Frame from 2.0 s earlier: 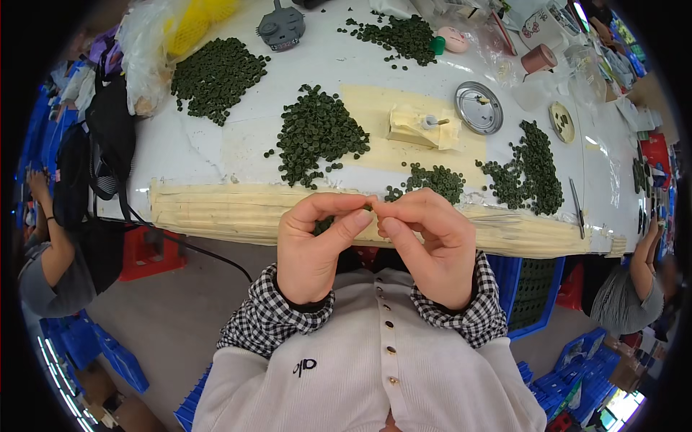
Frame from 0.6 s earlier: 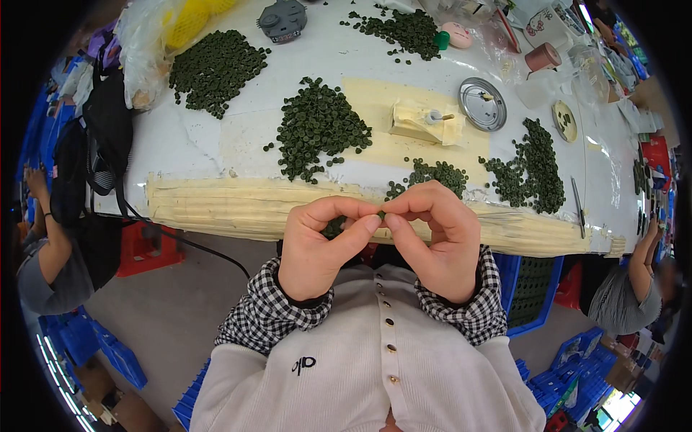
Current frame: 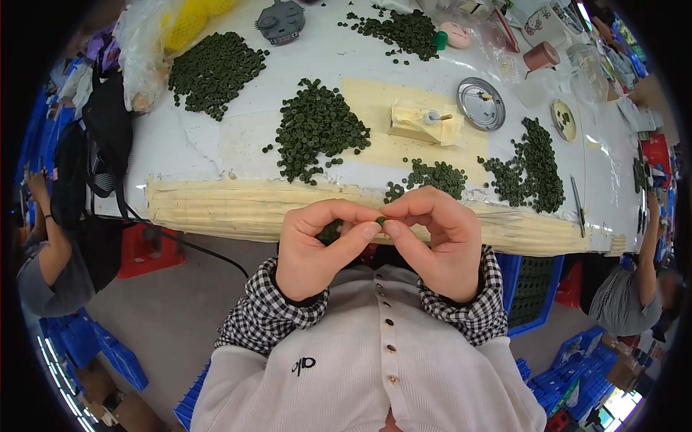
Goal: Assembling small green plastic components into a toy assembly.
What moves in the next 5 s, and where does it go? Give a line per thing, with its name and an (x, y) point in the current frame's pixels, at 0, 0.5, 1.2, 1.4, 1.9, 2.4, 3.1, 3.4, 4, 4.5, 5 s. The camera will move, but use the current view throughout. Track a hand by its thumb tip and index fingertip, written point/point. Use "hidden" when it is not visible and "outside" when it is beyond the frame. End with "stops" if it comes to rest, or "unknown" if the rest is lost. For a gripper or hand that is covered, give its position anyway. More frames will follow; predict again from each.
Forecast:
handful of small green plastic parts: (330, 232) (331, 227) (298, 208) (317, 213) hidden hidden (343, 217) (340, 216) (349, 226) (340, 227) (336, 230)
small green plastic wheel: hidden hidden hidden hidden hidden (376, 195) (386, 209) (385, 204) (393, 224) (387, 219) (383, 218)
left hand: (370, 225)/(375, 214) (366, 220)/(372, 208) (301, 176)/(312, 148) (314, 175)/(339, 164) (357, 192)/(371, 183) (362, 198)/(380, 183) (376, 221)/(379, 203) (374, 215)/(376, 195) (381, 232)/(387, 226) (376, 226)/(383, 221) (372, 223)/(376, 218)
right hand: (392, 225)/(392, 211) (396, 221)/(397, 210) (394, 207)/(399, 200) (408, 199)/(414, 193) (416, 205)/(416, 194) (411, 211)/(410, 200) (404, 212)/(405, 201) (400, 214)/(400, 200) (405, 231)/(411, 218) (403, 229)/(407, 219) (395, 224)/(396, 215)

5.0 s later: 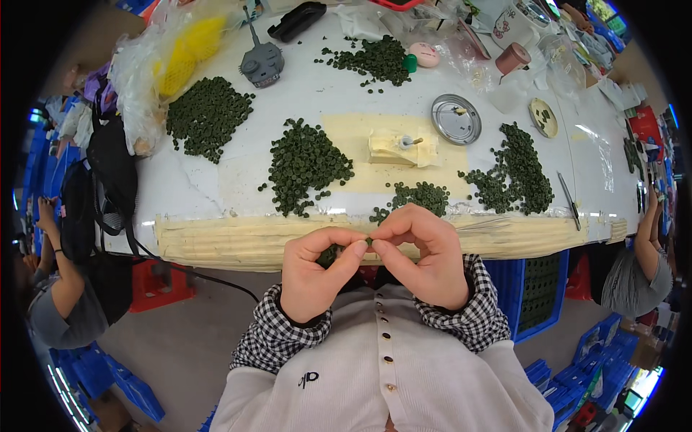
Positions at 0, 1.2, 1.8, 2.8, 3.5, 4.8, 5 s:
handful of small green plastic parts: (328, 256) (296, 236) (318, 241) (323, 241) (325, 242) hidden hidden
left hand: (360, 246)/(363, 241) (300, 198)/(314, 179) (318, 197)/(341, 188) (321, 208)/(342, 207) (326, 210)/(346, 206) (334, 217)/(352, 202) (337, 221)/(349, 207)
right hand: (380, 245)/(380, 236) (417, 205)/(425, 201) (411, 210)/(419, 206) (428, 187)/(431, 184) (419, 188)/(425, 186) (421, 197)/(424, 192) (420, 202)/(420, 190)

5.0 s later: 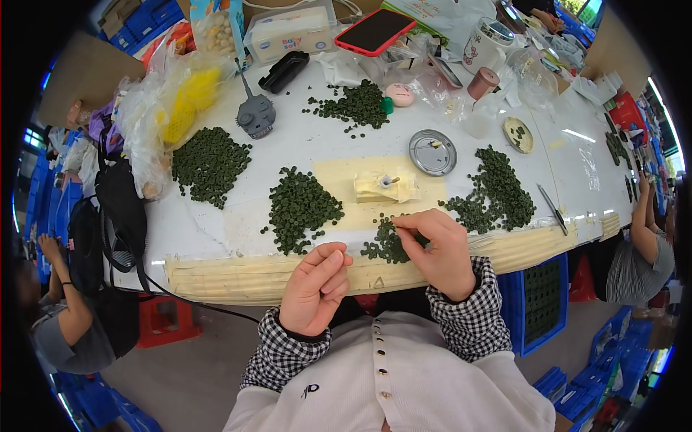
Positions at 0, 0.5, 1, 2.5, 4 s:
left hand: (333, 257)/(342, 244) (337, 261)/(348, 251) (338, 261)/(346, 249) (354, 250)/(362, 235) (362, 253)/(361, 243)
right hand: (405, 234)/(404, 223) (406, 234)/(406, 225) (408, 235)/(409, 229) (390, 247)/(387, 236) (378, 250)/(378, 238)

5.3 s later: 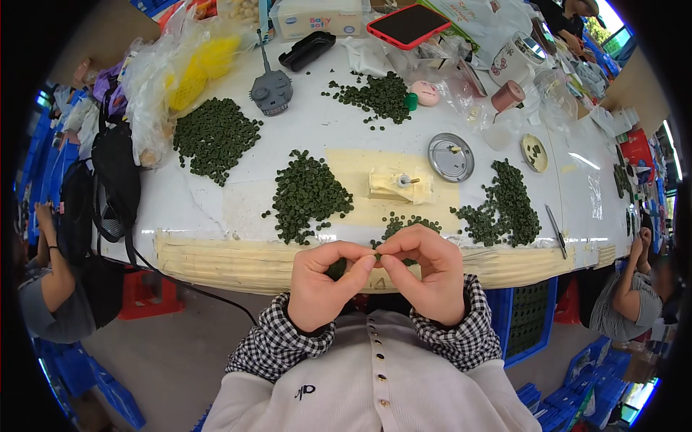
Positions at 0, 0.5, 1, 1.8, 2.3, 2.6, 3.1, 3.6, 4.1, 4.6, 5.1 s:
handful of small green plastic parts: (336, 269) (320, 246) (302, 255) (333, 273) hidden hidden hidden (346, 244) (343, 250) (339, 246) (345, 245)
small green plastic wheel: hidden hidden hidden hidden hidden hidden (375, 227) (381, 233) (379, 239) (376, 233) (381, 254)
left hand: (369, 261)/(372, 257) (321, 217)/(334, 221) (302, 222)/(315, 209) (339, 239)/(358, 226) (359, 244)/(372, 229) (361, 236)/(374, 226) (364, 229)/(379, 216) (369, 242)/(377, 225) (374, 251)/(375, 232) (370, 244)/(371, 227) (375, 261)/(377, 246)
right hand: (388, 261)/(385, 249) (400, 242)/(403, 230) (377, 246)/(382, 241) (391, 234)/(389, 226) (394, 244)/(390, 229) (397, 241)/(392, 227) (404, 232)/(398, 221) (398, 240)/(397, 231) (391, 242)/(394, 232) (393, 246)/(389, 231) (391, 259)/(391, 247)

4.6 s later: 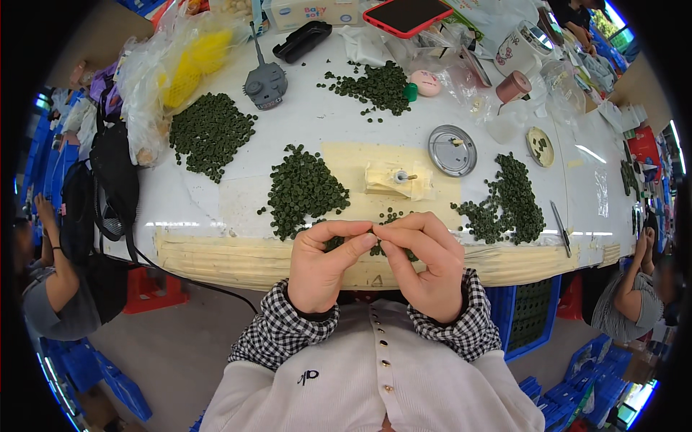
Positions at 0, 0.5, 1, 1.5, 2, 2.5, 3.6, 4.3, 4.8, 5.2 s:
handful of small green plastic parts: (334, 244) (339, 244) (337, 250) (338, 245) (335, 246) (332, 244) (335, 243) (340, 247) (341, 247) (323, 229)
small green plastic wheel: (372, 231) (376, 253) (377, 250) (380, 236) (376, 236) (375, 240) (375, 235) (381, 235) (380, 237) (358, 215)
left hand: (366, 242)/(367, 225) (370, 260)/(372, 245) (367, 255)/(375, 250) (369, 241)/(375, 237) (367, 241)/(374, 238) (363, 242)/(370, 243) (365, 240)/(373, 234) (372, 240)/(377, 233) (373, 241)/(378, 235) (345, 219)/(353, 216)
right hand: (389, 244)/(385, 230) (387, 258)/(387, 246) (387, 254)/(392, 245) (391, 242)/(391, 232) (384, 239)/(387, 231) (382, 243)/(386, 235) (387, 237)/(385, 227) (392, 240)/(388, 228) (392, 243)/(387, 231) (389, 232)/(390, 224)

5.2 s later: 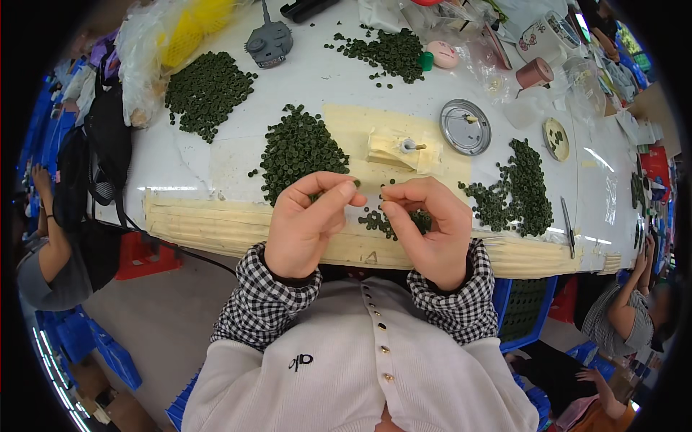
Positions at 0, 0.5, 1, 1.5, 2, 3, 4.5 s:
handful of small green plastic parts: (317, 197) (257, 181) (242, 227) (385, 287) hidden hidden (344, 188)
left hand: (342, 187)/(351, 184) (253, 149)/(269, 149) (237, 195)/(245, 177) (413, 269)/(406, 294) (385, 268)/(398, 283) (373, 210)/(389, 216) (364, 196)/(384, 186)
right hand: (389, 205)/(391, 197) (373, 217)/(379, 210) (370, 229)/(369, 213) (431, 227)/(434, 217) (416, 224)/(419, 218) (416, 221)/(414, 209) (402, 214)/(402, 205)

